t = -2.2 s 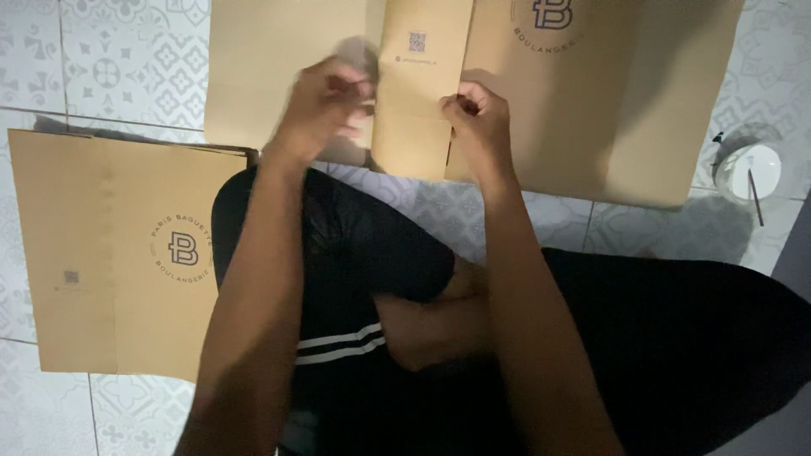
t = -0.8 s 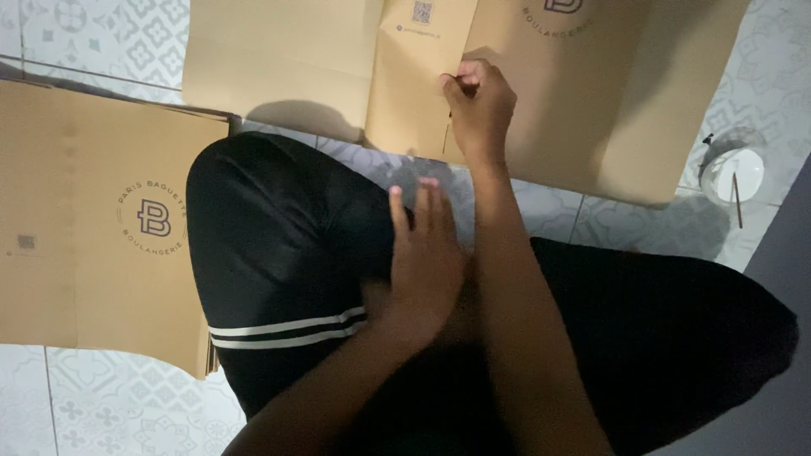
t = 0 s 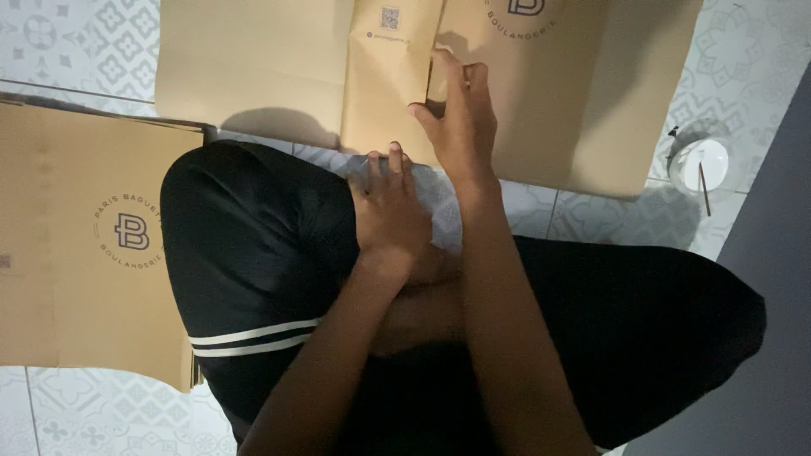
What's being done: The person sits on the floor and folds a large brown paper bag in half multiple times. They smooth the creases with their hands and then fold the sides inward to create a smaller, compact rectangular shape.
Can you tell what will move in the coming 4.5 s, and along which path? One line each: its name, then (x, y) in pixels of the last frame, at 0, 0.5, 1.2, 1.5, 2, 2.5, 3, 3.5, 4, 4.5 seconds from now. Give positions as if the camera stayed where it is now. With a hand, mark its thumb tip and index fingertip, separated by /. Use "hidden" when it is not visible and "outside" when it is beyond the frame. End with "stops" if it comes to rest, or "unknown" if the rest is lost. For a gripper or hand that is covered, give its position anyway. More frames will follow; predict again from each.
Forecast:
brown paper bag with printed logo: (484, 23) (474, 15) (457, 15) (457, 13) (475, 21) (484, 32) (497, 51) (498, 64) (500, 74) (490, 75)
left hand: (423, 203)/(403, 156) (419, 206)/(402, 169) (411, 208)/(401, 177) (411, 203)/(401, 167) (422, 208)/(407, 162) (424, 213)/(408, 190) (435, 232)/(419, 198) (431, 247)/(416, 204) (432, 258)/(417, 216) (432, 260)/(413, 215)
right hand: (412, 107)/(435, 53) (361, 131)/(365, 132) (345, 154)/(342, 152) (348, 122)/(333, 115) (359, 70)/(347, 66) (375, 29)/(375, 27) outside outside outside outside

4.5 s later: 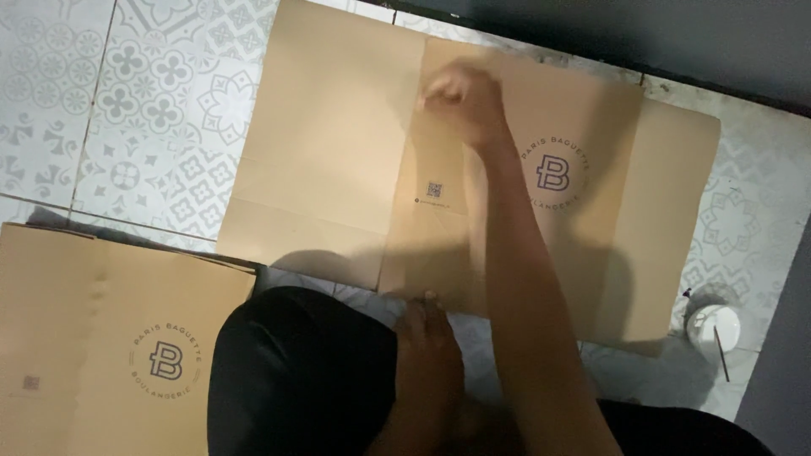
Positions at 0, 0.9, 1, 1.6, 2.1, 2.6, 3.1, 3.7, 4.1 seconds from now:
brown paper bag with printed logo: (512, 186) (516, 180) (518, 183) (511, 174) (507, 151) (510, 149) (509, 151) (500, 148) (500, 156)
left hand: (450, 344)/(433, 298) (459, 340)/(443, 302) (463, 344)/(445, 300) (408, 248)/(400, 247) (368, 215)/(359, 213) (382, 230)/(378, 226) (385, 227)/(380, 227) (372, 240)/(377, 250) (372, 233)/(371, 231)
right hand: (427, 98)/(431, 103) (432, 39)/(441, 51) (435, 27)/(441, 31) (443, 208)/(450, 189) (430, 239)/(439, 206) (432, 235)/(442, 199) (417, 229)/(382, 211) (383, 196)/(375, 210) (368, 208)/(377, 211)

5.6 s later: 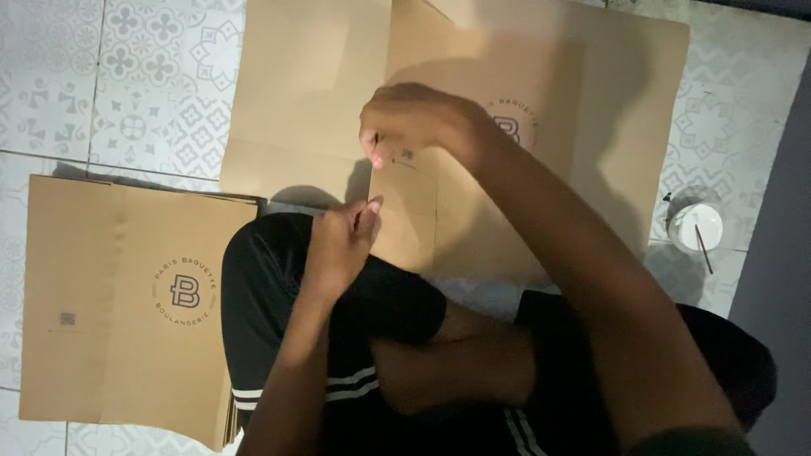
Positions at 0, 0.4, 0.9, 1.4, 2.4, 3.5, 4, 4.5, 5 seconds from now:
brown paper bag with printed logo: (476, 149) (477, 157) (465, 193) (450, 201) (457, 186) (482, 88) (484, 87) (484, 86) (472, 92)
left hand: (377, 204)/(377, 220) (378, 201)/(382, 194) (375, 272)/(369, 284) (369, 236)/(378, 231) (379, 179)/(376, 174) (380, 147)/(368, 101) (389, 172)/(361, 121) (385, 172)/(360, 113) (411, 165)/(409, 124)
right hand: (377, 165)/(375, 166) (393, 119)/(394, 126) (384, 121)/(386, 124) (384, 86)/(380, 87) (342, 321)/(357, 230) (444, 182)/(458, 148) (438, 186)/(449, 151) (438, 184)/(449, 151) (451, 188)/(455, 156)

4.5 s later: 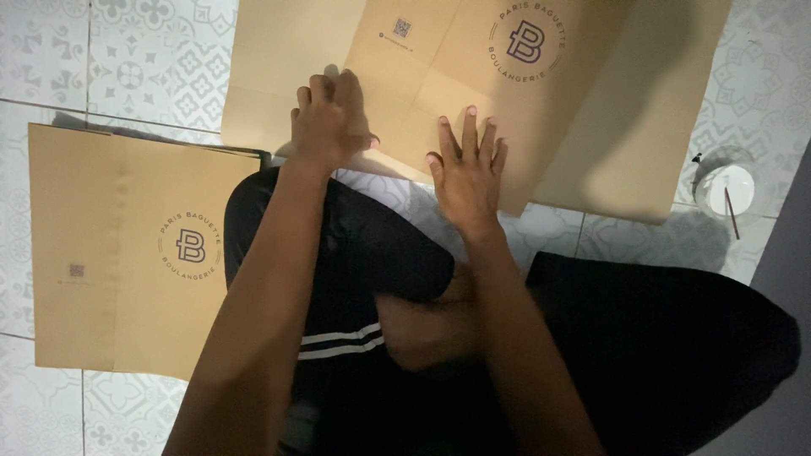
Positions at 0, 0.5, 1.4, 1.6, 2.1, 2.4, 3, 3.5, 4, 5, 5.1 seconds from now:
brown paper bag with printed logo: (483, 48) (469, 55) (478, 56) (481, 62) (507, 56) (505, 53) (511, 58) (507, 52) (507, 50) (507, 55) (511, 56)
left hand: (376, 144)/(348, 78) (402, 136)/(400, 90) (428, 174)/(456, 122) (430, 164)/(452, 110) (450, 202)/(454, 137) (440, 210)/(445, 140) (449, 223)/(429, 168) (412, 176)/(379, 153) (383, 150)/(370, 148) (412, 139)/(423, 150) (420, 139)/(429, 153)
right hand: (430, 157)/(443, 121) (443, 162)/(448, 127) (492, 163)/(509, 131) (472, 166)/(504, 134) (473, 152)/(491, 140) (493, 157)/(514, 149) (464, 167)/(473, 161) (457, 163)/(473, 156) (428, 184)/(435, 161) (449, 155)/(451, 162) (449, 156)/(452, 163)

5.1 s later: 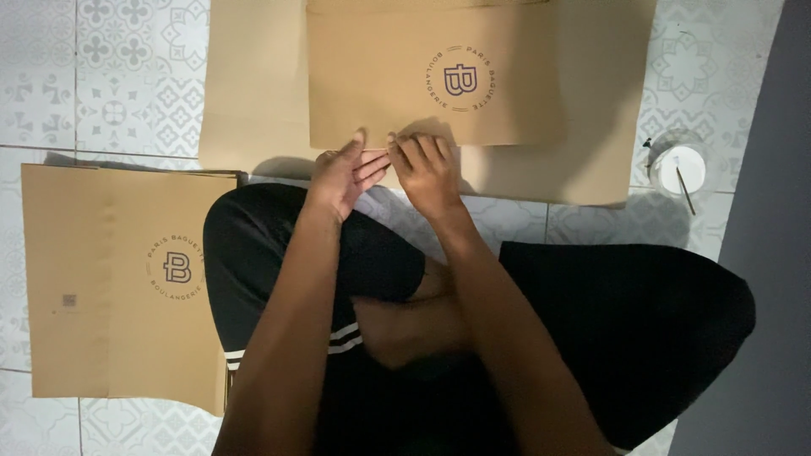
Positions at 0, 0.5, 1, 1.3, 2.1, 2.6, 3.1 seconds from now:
brown paper bag with printed logo: (435, 46) (429, 55) (438, 65) (451, 58) (380, 41) (394, 49) (378, 49)
left hand: (367, 131)/(380, 145) (370, 137)/(378, 156) (319, 135)/(329, 151) (383, 127)/(392, 150) (346, 133)/(356, 146) (393, 138)/(403, 151) (382, 140)/(387, 147)
right hand: (388, 140)/(392, 147) (375, 148)/(379, 156) (379, 151)/(380, 157) (394, 141)/(396, 148) (424, 129)/(423, 125) (419, 138)/(418, 147) (495, 142)/(493, 146)

